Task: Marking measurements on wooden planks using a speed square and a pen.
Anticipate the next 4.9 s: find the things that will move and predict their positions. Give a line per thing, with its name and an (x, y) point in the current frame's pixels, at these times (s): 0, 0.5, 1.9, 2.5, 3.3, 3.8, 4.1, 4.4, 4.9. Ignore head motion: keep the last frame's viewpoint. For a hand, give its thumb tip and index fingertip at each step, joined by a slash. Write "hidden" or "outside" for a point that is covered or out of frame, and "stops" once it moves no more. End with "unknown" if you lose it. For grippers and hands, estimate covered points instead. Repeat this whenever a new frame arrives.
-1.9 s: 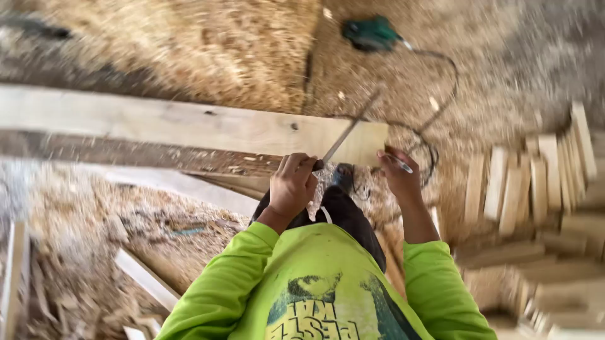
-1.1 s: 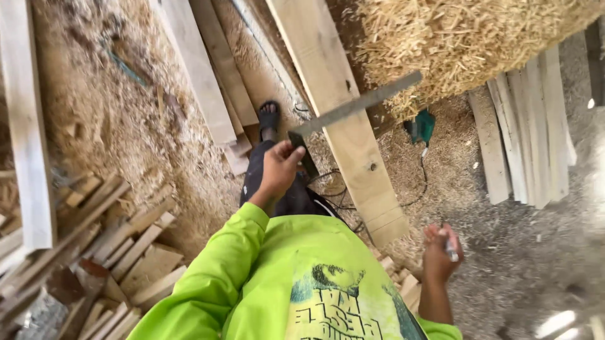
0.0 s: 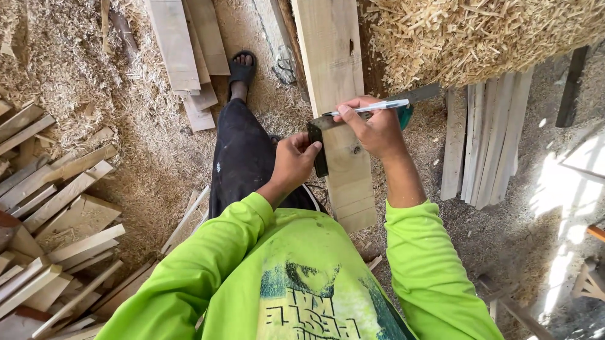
metal try square with black handle: (333, 120) (336, 118) (337, 113) (372, 104) (376, 72) (359, 46) (346, 37) (349, 41) (328, 46)
white ballpoint pen: (369, 108) (374, 109) (370, 105) (457, 121) (405, 253) (404, 51) (375, 23) outside (365, 12)
left hand: (319, 143)/(321, 141) (316, 143)/(317, 143) (322, 135)/(323, 133) (326, 136)/(327, 134) (316, 115)/(317, 115) (306, 83)/(308, 81) (304, 70)/(306, 69) stops
right hand: (341, 107)/(337, 110) (344, 107)/(343, 110) (340, 105)/(337, 105) (446, 105)/(436, 95) (392, 244)/(414, 229) (395, 20)/outside outside outside (331, 9)/(324, 12)

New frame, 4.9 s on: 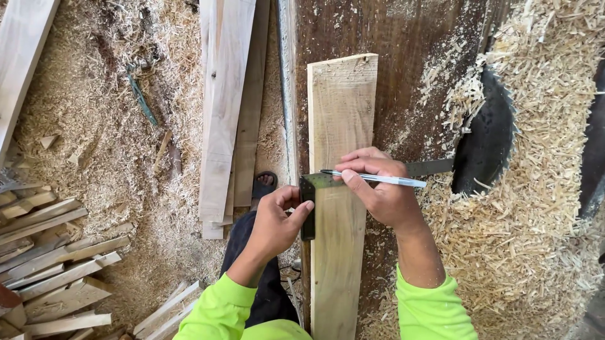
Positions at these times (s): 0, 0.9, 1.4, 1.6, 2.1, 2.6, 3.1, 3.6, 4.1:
metal try square with black handle: (333, 179) (328, 178) (355, 175) (347, 176) (329, 178) (326, 178) (324, 176) (368, 153) (520, 254)
white ballpoint pen: (374, 178) (368, 179) (424, 178) (404, 174) (368, 179) (364, 177) (362, 178) (486, 215) outside
long pale yellowish plank with knots: (337, 246) (337, 246) (337, 246) (337, 246) (337, 246) (337, 246) (337, 246) (337, 246) (389, 193)
left hand: (312, 203)/(312, 198) (309, 198)/(311, 192) (304, 200)/(305, 193) (303, 198)/(306, 192) (307, 199)/(311, 193) (307, 198)/(309, 193) (307, 197)/(309, 194) (310, 185)/(310, 182) (453, 281)/(438, 244)
right hand: (343, 172)/(336, 171) (336, 172)/(332, 171) (395, 168)/(394, 166) (371, 166)/(360, 165) (337, 175)/(332, 172) (333, 172)/(327, 169) (330, 173)/(324, 169) (469, 182)/(452, 171) outside/(472, 320)

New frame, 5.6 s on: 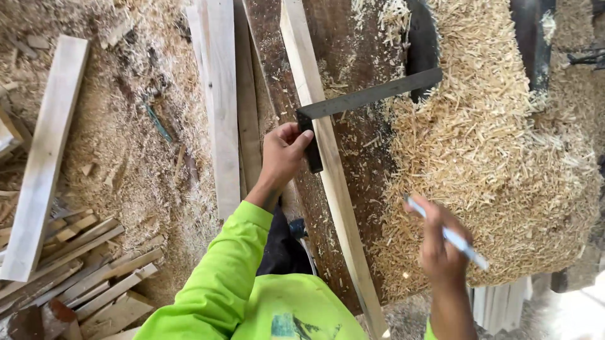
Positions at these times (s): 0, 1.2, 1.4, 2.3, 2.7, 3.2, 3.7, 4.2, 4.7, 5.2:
metal try square with black handle: (352, 100) (310, 111) (310, 111) (312, 109) (305, 113) (300, 114) (299, 113) (299, 115) (296, 112) (272, 26)
white ballpoint pen: (446, 234) (338, 82) (337, 80) (337, 74) (327, 76) (327, 77) (325, 81) (326, 84) (323, 79) (458, 55)
left hand: (310, 133)/(310, 136) (295, 134)/(296, 136) (294, 134)/(295, 135) (291, 131)/(293, 130) (281, 138)/(283, 136) (286, 137)/(287, 135) (286, 135)/(287, 132) (285, 136)/(286, 135) (283, 134)/(284, 133) (233, 82)/(234, 83)
right hand: (430, 216)/(415, 200) (307, 83)/(305, 94) (307, 82)/(305, 93) (306, 74)/(303, 83) (296, 75)/(293, 84) (296, 78)/(294, 89) (294, 83)/(291, 90) (297, 84)/(293, 92) (294, 83)/(290, 88) (445, 26)/(403, 59)

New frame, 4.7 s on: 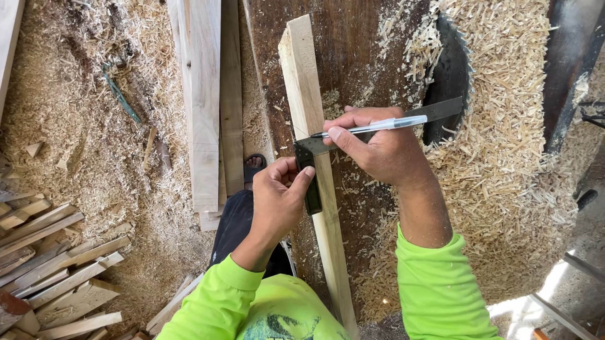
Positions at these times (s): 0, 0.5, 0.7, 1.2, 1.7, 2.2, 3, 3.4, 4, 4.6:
metal try square with black handle: (326, 142) (308, 57) (295, 43) (557, 307) (504, 303) (498, 280) (491, 280) (497, 286) (490, 286) (495, 289)
white ballpoint pen: (370, 127) (587, 152) (591, 166) outside (449, 331) (458, 324) outside outside outside outside
left hand: (309, 169)/(311, 167) (255, 133)/(256, 133) (242, 149)/(253, 122) outside (461, 339)/(491, 327) (446, 296)/(463, 300) (460, 293)/(469, 296) (468, 299)/(476, 302) (458, 298)/(466, 301) (464, 301)/(472, 305)
right hand: (331, 129)/(325, 133) (587, 121)/(492, 130) (587, 160)/(518, 177) outside (451, 326)/(442, 312) (470, 314)/(460, 305) outside/(502, 339) (481, 327)/(486, 322) outside outside/(508, 337)

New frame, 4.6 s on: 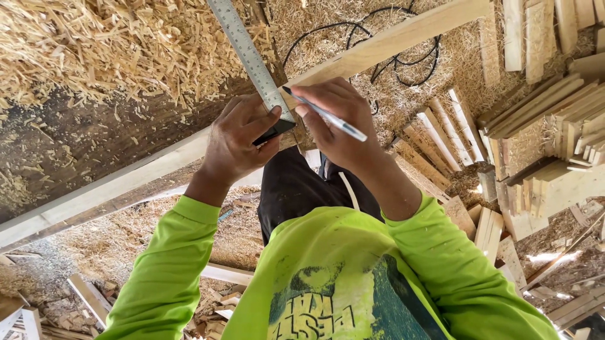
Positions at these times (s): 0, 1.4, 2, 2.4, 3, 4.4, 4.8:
metal try square with black handle: (252, 64) (317, 21) (319, 29) (319, 30) (321, 29) (325, 29) (331, 30)
white ballpoint pen: (326, 114) (517, 84) (503, 54) (500, 54) (493, 57) (510, 105) (526, 90)
left hand: (274, 130)/(279, 114) (402, 84)/(408, 67) (397, 82)/(414, 59) (400, 80)/(417, 58) (398, 82)/(416, 61) (407, 80)/(418, 63) (417, 76)/(427, 60)
right hand: (300, 103)/(291, 90) (500, 62)/(470, 64) (479, 35)/(473, 22) (477, 34)/(471, 21) (469, 37)/(464, 24) (485, 87)/(475, 78) (500, 70)/(496, 56)

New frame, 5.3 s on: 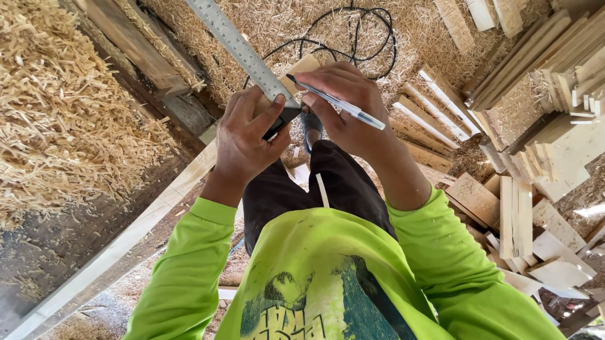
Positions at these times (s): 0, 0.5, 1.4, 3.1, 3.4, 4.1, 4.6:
metal try square with black handle: (247, 57) (247, 58) (68, 131) (73, 107) (73, 107) hidden hidden
long pale yellowish plank with knots: (172, 195) (172, 195) (172, 195) (228, 287) (231, 269) (169, 252) (169, 252)
long whitish wooden plank: (227, 294) (227, 294) (227, 294) (227, 294) (227, 294) (227, 294) outside
left hand: (287, 119)/(283, 98) (285, 119)/(281, 100) (133, 167)/(115, 158) (238, 282)/(241, 280) (212, 291)/(206, 286) (294, 328)/(297, 337) outside
right hand: (309, 92)/(296, 78) (304, 93)/(292, 78) (411, 187)/(400, 183) unknown

